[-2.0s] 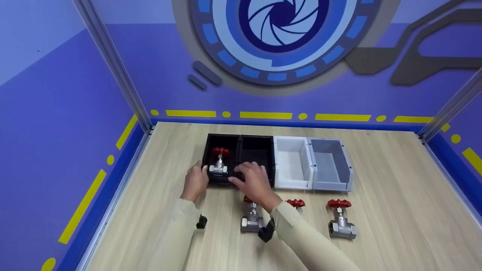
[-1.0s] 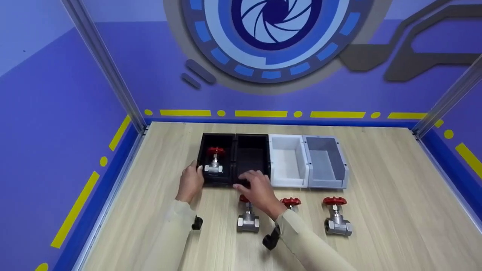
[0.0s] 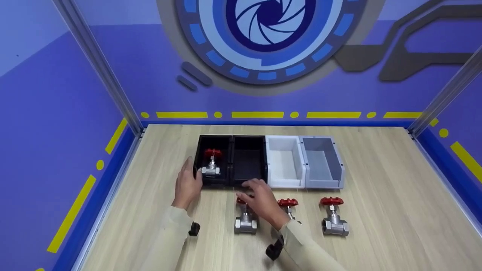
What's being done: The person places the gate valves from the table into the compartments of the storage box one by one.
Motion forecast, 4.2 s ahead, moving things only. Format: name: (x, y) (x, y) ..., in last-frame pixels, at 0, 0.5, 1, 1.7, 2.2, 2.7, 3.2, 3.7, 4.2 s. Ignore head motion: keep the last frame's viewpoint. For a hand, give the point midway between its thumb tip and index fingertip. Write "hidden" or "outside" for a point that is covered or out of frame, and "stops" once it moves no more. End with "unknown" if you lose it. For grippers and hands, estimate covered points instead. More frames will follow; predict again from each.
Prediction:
left hand: (199, 165) (206, 161) (214, 164) (225, 166) (229, 167) (233, 167) stops
right hand: (242, 192) (244, 194) (246, 197) (248, 200) (248, 203) (248, 209) (251, 213) stops

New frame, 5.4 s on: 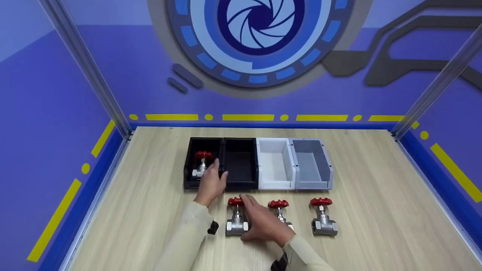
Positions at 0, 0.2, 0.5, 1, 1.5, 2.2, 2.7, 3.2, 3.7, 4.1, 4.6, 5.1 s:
gate valve with red handwheel: (237, 218) (237, 218) (238, 218) (235, 218) (236, 215) (237, 211) (237, 209) (237, 205) (237, 201) (238, 198) (238, 195) (238, 191)
right hand: (244, 217) (244, 217) (245, 217) (242, 216) (243, 213) (244, 210) (244, 208) (244, 205) (244, 201) (244, 198) (244, 194) (244, 190)

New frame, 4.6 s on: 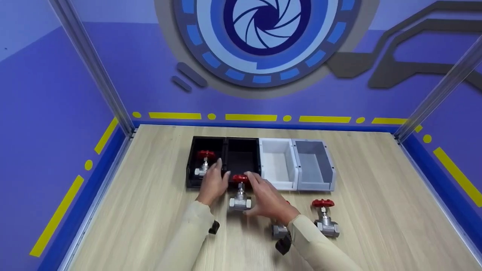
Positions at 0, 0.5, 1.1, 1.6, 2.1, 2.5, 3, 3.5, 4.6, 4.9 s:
gate valve with red handwheel: (240, 194) (240, 190) (241, 186) (242, 182) (242, 180) (241, 178) (242, 175) (241, 172) (240, 167) (240, 167)
right hand: (247, 194) (246, 190) (247, 186) (248, 182) (248, 180) (248, 179) (248, 175) (247, 173) (247, 168) (247, 168)

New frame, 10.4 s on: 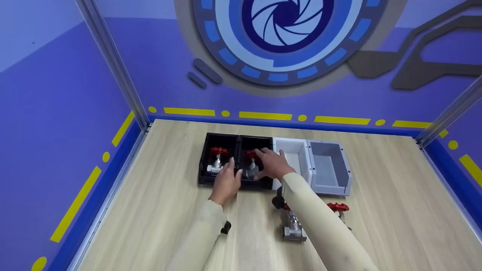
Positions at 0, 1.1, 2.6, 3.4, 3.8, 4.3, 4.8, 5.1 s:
right hand: (257, 166) (259, 167) (257, 165) (260, 162) (266, 163) (270, 163) (274, 165) unknown

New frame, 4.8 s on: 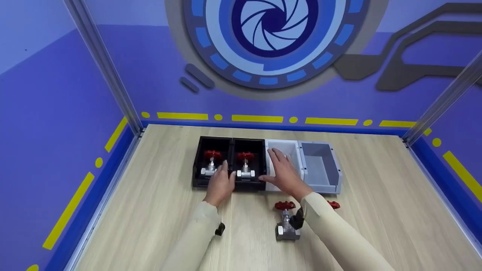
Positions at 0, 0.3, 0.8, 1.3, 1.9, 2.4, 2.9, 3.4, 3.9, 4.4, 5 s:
left hand: (233, 168) (233, 168) (233, 165) (240, 161) (250, 162) (256, 164) (260, 166) (262, 167) (266, 168) (269, 167) (270, 166)

